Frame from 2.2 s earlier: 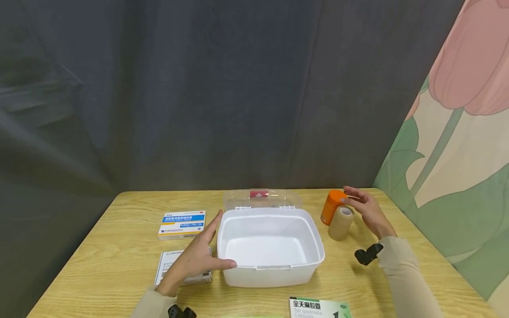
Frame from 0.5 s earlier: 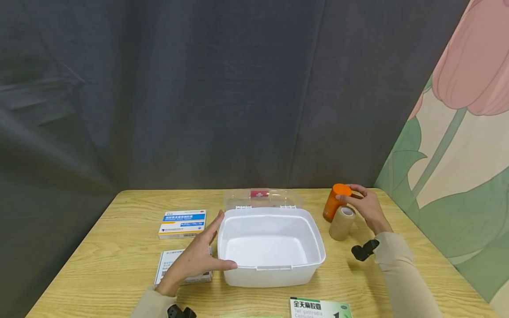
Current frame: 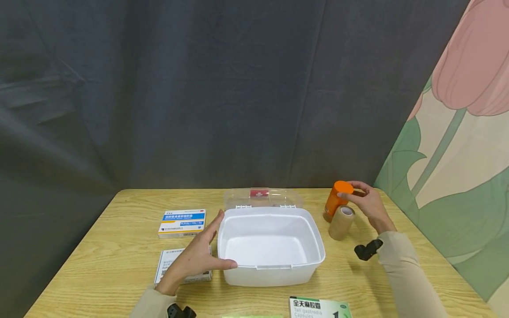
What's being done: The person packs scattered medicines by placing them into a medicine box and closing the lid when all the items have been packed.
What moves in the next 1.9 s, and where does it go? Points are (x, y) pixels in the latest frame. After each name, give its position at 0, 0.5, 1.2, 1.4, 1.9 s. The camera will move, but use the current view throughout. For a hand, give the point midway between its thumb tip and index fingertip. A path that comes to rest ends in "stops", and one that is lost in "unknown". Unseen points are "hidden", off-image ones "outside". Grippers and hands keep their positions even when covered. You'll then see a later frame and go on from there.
orange pill bottle: (339, 199) (341, 198) (343, 198) (344, 198) (348, 195)
right hand: (349, 189) (352, 189) (354, 189) (356, 189) (360, 187)

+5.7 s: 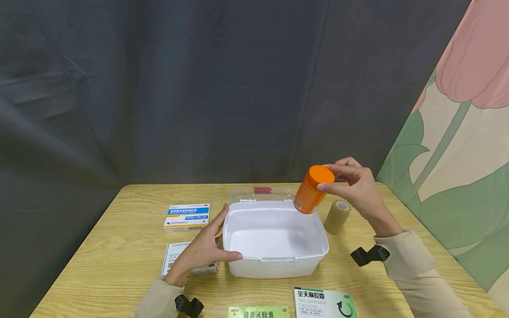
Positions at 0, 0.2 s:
right hand: (327, 178) (317, 180)

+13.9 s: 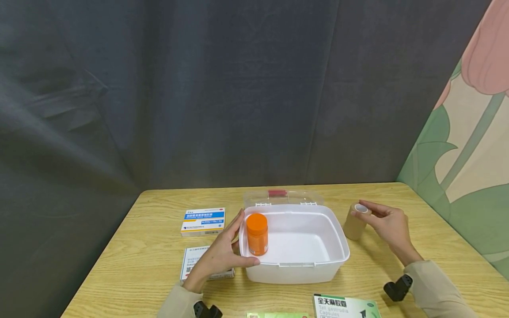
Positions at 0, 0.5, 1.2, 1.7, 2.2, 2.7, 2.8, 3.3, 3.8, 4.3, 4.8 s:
tan bandage roll: (356, 222) (357, 222) (358, 220) (361, 219) (361, 218) (365, 214) (365, 214) (368, 213) (371, 209) (370, 203) (368, 201)
right hand: (364, 207) (366, 207) (367, 204) (369, 203) (369, 202) (373, 199) (374, 198) (377, 197) (379, 193) (380, 188) (378, 185)

